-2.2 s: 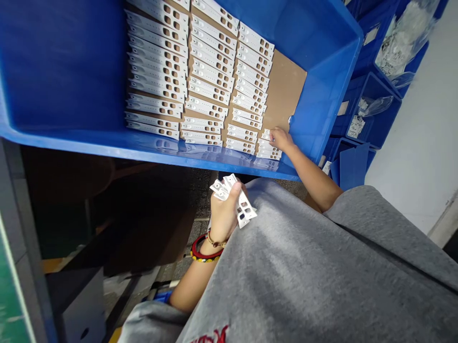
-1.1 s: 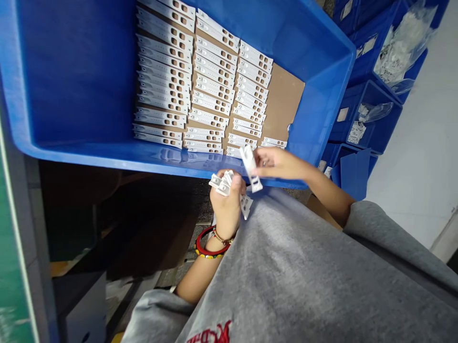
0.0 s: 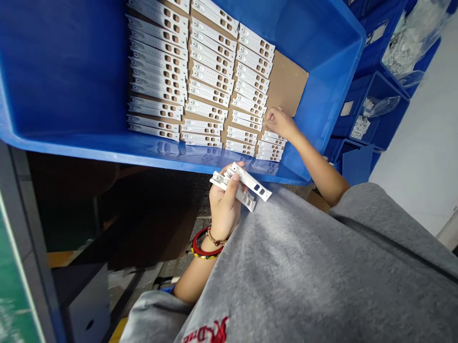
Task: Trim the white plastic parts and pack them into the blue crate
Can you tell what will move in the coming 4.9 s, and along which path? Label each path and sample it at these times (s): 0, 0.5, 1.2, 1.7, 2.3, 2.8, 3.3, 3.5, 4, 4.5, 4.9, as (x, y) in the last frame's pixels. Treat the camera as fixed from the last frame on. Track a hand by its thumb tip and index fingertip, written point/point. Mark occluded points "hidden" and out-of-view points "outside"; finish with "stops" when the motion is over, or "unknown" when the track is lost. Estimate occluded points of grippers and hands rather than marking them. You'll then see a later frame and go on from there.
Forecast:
bunch of white slotted plastic parts: (239, 186) (240, 173) (242, 148) (236, 145) (216, 190) (213, 194) (210, 199) (209, 201) (241, 207) (237, 206) (237, 203)
white slotted plastic part: (252, 182) (254, 177) (260, 165) (250, 163) (254, 178) (244, 184) (234, 190) (231, 192) (288, 146) (273, 118) (275, 114)
left hand: (242, 172)/(243, 165) (248, 160)/(246, 161) (251, 132)/(249, 134) (247, 133)/(245, 132) (226, 191)/(226, 190) (245, 166)/(242, 161) unknown
right hand: (265, 127)/(267, 124) (247, 167)/(247, 163) (266, 144)/(270, 150) (277, 144)/(278, 149) (279, 158)/(280, 159) (278, 156)/(279, 158) (277, 157)/(279, 159) (281, 158)/(281, 161) (283, 132)/(275, 133) (275, 123)/(272, 115) (277, 126)/(276, 117)

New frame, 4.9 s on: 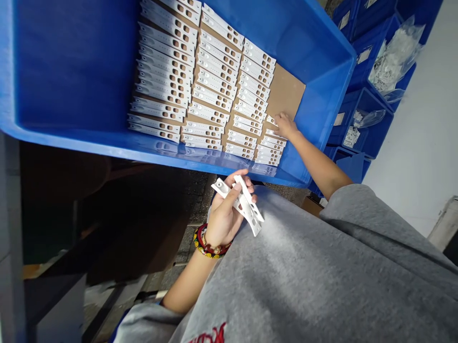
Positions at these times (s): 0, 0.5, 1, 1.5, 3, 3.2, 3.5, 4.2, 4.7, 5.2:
bunch of white slotted plastic parts: (240, 201) (237, 204) (241, 204) (238, 202) (231, 187) (231, 184) (233, 182) (233, 174) hidden hidden
white slotted plastic part: hidden hidden hidden hidden hidden hidden (240, 180) (255, 168) (275, 112) (274, 117)
white slotted plastic part: hidden hidden hidden hidden hidden hidden hidden hidden (235, 177) (233, 167)
left hand: (243, 183)/(245, 174) (242, 186)/(243, 179) (247, 189)/(249, 179) (245, 186)/(247, 175) (227, 164)/(241, 164) (236, 166)/(239, 163) (243, 169)/(237, 163) (254, 163)/(244, 155) (232, 168)/(240, 165) (244, 165)/(245, 164)
right hand: (275, 132)/(274, 123) (274, 122)/(273, 121) (281, 118)/(281, 120) (276, 127)/(274, 124) unknown

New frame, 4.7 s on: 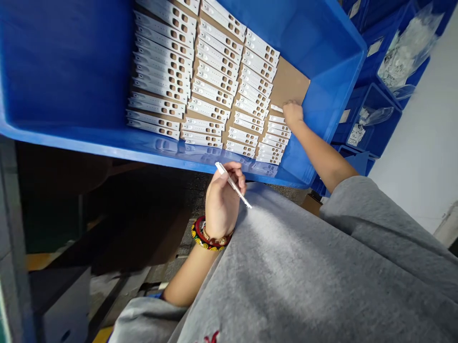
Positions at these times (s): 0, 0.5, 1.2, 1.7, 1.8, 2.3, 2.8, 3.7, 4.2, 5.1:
white slotted plastic part: (233, 185) (226, 181) (274, 106) (271, 105) (272, 104) (271, 105) (272, 109) stops
left hand: (232, 171)/(240, 168) (244, 168)/(246, 166) (238, 160)/(240, 157) (238, 161)/(240, 158) (238, 161)/(241, 158) (238, 162)/(241, 161) stops
right hand: (285, 106)/(284, 108) (274, 116)/(276, 110) (291, 104)/(287, 103) (287, 107)/(283, 104) (287, 108)/(283, 105) (284, 109)/(283, 105) (267, 160)/(270, 156) (269, 158)/(270, 155) (270, 157)/(273, 155) (270, 148)/(269, 146)

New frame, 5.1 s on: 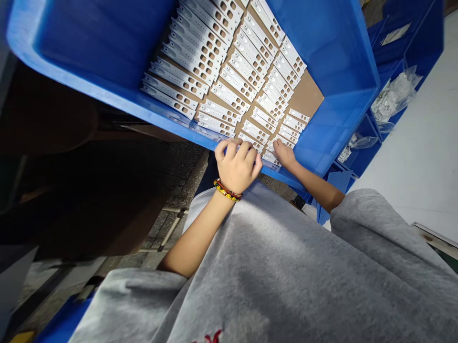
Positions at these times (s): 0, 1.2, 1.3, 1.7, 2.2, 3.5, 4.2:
left hand: (260, 155)/(257, 157) (260, 155)/(256, 158) (260, 155)/(256, 158) (260, 155)/(256, 158) (258, 156)/(258, 158) (58, 315)/(50, 306) unknown
right hand: (275, 150)/(274, 148) (283, 142)/(282, 140) (286, 138)/(284, 137) (289, 137)/(287, 133) (292, 128)/(292, 120) (263, 102)/(267, 102) unknown

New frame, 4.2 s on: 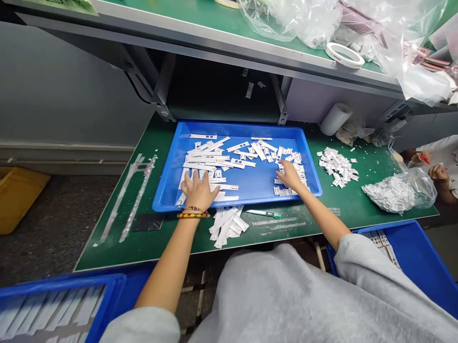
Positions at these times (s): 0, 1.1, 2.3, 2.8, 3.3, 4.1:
bunch of plain white plastic strips: (228, 225) (228, 227) (247, 237) (235, 229) (230, 236) (220, 253)
left hand: (218, 186)/(207, 174) (226, 231)/(211, 224) unknown
right hand: (278, 172)/(277, 164) (244, 223)/(245, 224) (230, 248)/(232, 230) (225, 240)/(226, 219) (231, 231)/(227, 215) (226, 237)/(221, 236)

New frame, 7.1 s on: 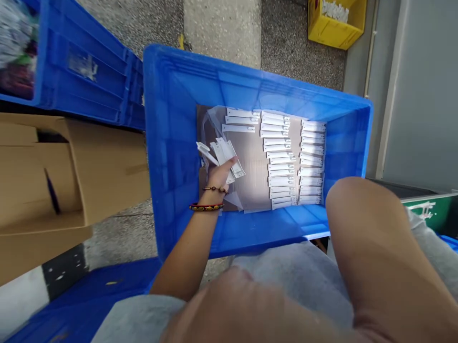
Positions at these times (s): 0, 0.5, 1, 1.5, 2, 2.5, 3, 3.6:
bunch of plain white plastic strips: (223, 157) (231, 154) (218, 152) (205, 150) (206, 148) stops
plain white plastic strip: hidden (246, 141) (243, 144) (231, 146) (235, 143) stops

